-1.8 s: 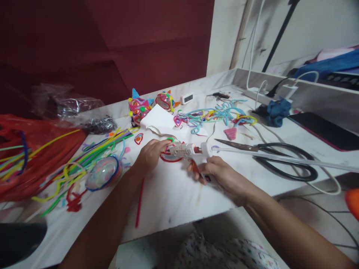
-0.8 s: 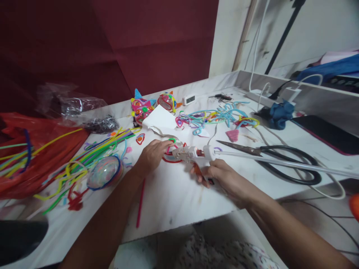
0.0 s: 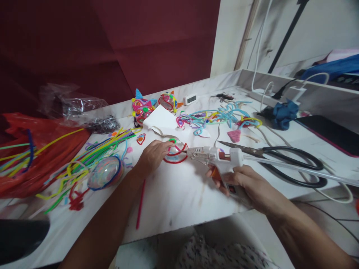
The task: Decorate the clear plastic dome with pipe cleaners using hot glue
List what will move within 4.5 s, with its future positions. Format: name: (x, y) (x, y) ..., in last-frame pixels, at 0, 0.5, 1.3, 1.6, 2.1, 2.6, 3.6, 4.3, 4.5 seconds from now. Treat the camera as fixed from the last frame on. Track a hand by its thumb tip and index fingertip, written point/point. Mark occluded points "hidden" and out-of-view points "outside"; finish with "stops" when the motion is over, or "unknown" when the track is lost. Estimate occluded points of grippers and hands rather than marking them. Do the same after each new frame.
white hot glue gun: (227, 159) (231, 157) (218, 153) (217, 153) (218, 153) (219, 154) (220, 155) (221, 155) (223, 155)
left hand: (166, 150)/(174, 145) (166, 151)/(173, 147) (166, 152)/(179, 148) stops
right hand: (220, 180)/(217, 187) (223, 178)/(223, 185) (211, 170)/(211, 179) (211, 170)/(211, 179) (210, 170)/(213, 181) (213, 171)/(215, 181) (214, 172)/(216, 183) (215, 173)/(209, 178) (218, 172)/(217, 183)

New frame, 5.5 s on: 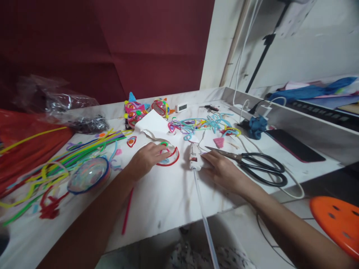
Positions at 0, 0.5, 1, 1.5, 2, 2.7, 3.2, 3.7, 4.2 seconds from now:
left hand: (161, 155)/(170, 154) (162, 155)/(170, 153) (163, 155)/(173, 153) (160, 153)/(172, 150) (158, 152)/(164, 142) (160, 155)/(160, 148) stops
right hand: (207, 168)/(200, 166) (196, 161)/(194, 162) (175, 152)/(170, 148) (172, 152)/(167, 147) stops

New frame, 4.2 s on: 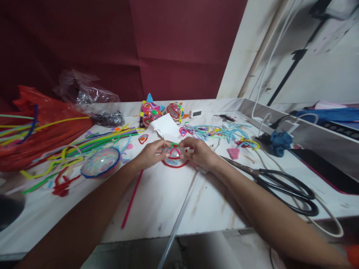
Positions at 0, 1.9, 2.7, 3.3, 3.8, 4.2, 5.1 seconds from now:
clear plastic dome with red trim and green nose: (176, 155) (174, 148) (174, 139) (174, 139) (174, 140) (174, 141) (174, 144)
left hand: (170, 155)/(170, 149) (170, 154)/(162, 132) (170, 152)/(159, 128) (169, 152)/(163, 130) (167, 151)/(170, 140) (166, 150)/(171, 143) (167, 152)/(169, 136)
right hand: (181, 155)/(177, 149) (179, 154)/(180, 131) (181, 150)/(185, 128) stops

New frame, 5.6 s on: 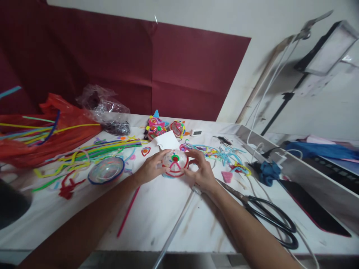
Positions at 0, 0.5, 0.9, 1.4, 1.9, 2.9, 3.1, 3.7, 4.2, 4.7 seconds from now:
left hand: (169, 169)/(171, 151) (170, 171)/(170, 150) (171, 171)/(170, 151) (171, 171)/(168, 152) (172, 172)/(169, 154) (170, 168)/(168, 155) (170, 166)/(168, 154) (167, 159)/(163, 152) (175, 169)/(167, 149) (178, 174)/(170, 147)
right hand: (180, 169)/(186, 151) (180, 170)/(188, 153) (180, 170)/(187, 153) (179, 170)/(186, 155) (179, 171)/(186, 157) (181, 166)/(188, 156) (182, 165)/(189, 155) (183, 163)/(189, 154) (181, 166)/(183, 156) (178, 169)/(180, 157)

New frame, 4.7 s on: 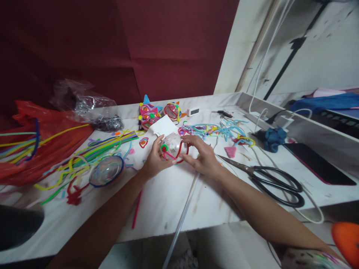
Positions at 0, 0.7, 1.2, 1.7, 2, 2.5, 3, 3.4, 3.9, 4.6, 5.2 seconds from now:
clear plastic dome with red trim and green nose: (172, 147) (173, 147) (171, 147) (170, 149) (166, 146) (155, 137) (159, 141) (162, 142) (157, 137) (142, 121) (170, 133)
left hand: (179, 161)/(166, 135) (177, 159)/(164, 135) (160, 144)/(159, 139) (159, 145)/(161, 145) (155, 143)/(154, 141) (142, 138)/(144, 128) (147, 140)/(147, 135) (150, 141)/(150, 136) (145, 137)/(142, 124) (128, 124)/(129, 113) (157, 133)/(158, 131)
right hand: (177, 157)/(178, 144) (178, 155)/(179, 144) (181, 153)/(182, 138) (182, 155)/(182, 138) (199, 139)/(201, 132) (225, 135)/(229, 134) (231, 148)/(229, 148) (242, 148)/(237, 148) (249, 142)/(243, 144) (200, 152)/(194, 155) (184, 153)/(178, 154)

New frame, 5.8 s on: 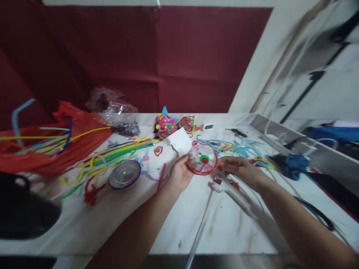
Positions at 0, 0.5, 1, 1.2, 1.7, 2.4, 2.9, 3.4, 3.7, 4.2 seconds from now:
clear plastic dome with red trim and green nose: (202, 159) (190, 161) (188, 160) (189, 160) (191, 159) (197, 164) stops
pink teardrop pipe cleaner piece: (195, 143) (195, 143) (195, 143) (196, 142) (205, 135) (195, 154) (192, 157) stops
left hand: (188, 156)/(189, 153) (179, 156)/(180, 149) (177, 157)/(178, 149) (178, 157)/(178, 149) (180, 156)/(182, 151) (189, 157)/(187, 155) (183, 151)/(186, 151) (196, 157)/(190, 153) (196, 158)/(190, 155) (195, 157)/(188, 156)
right hand: (216, 166)/(217, 167) (204, 148)/(200, 148) (195, 147)/(190, 144) (198, 147)/(194, 144) (203, 134)/(206, 132) (192, 150)/(187, 149) (188, 153)/(182, 150) (188, 154)/(181, 150) (188, 146)/(183, 143) (200, 143)/(201, 140)

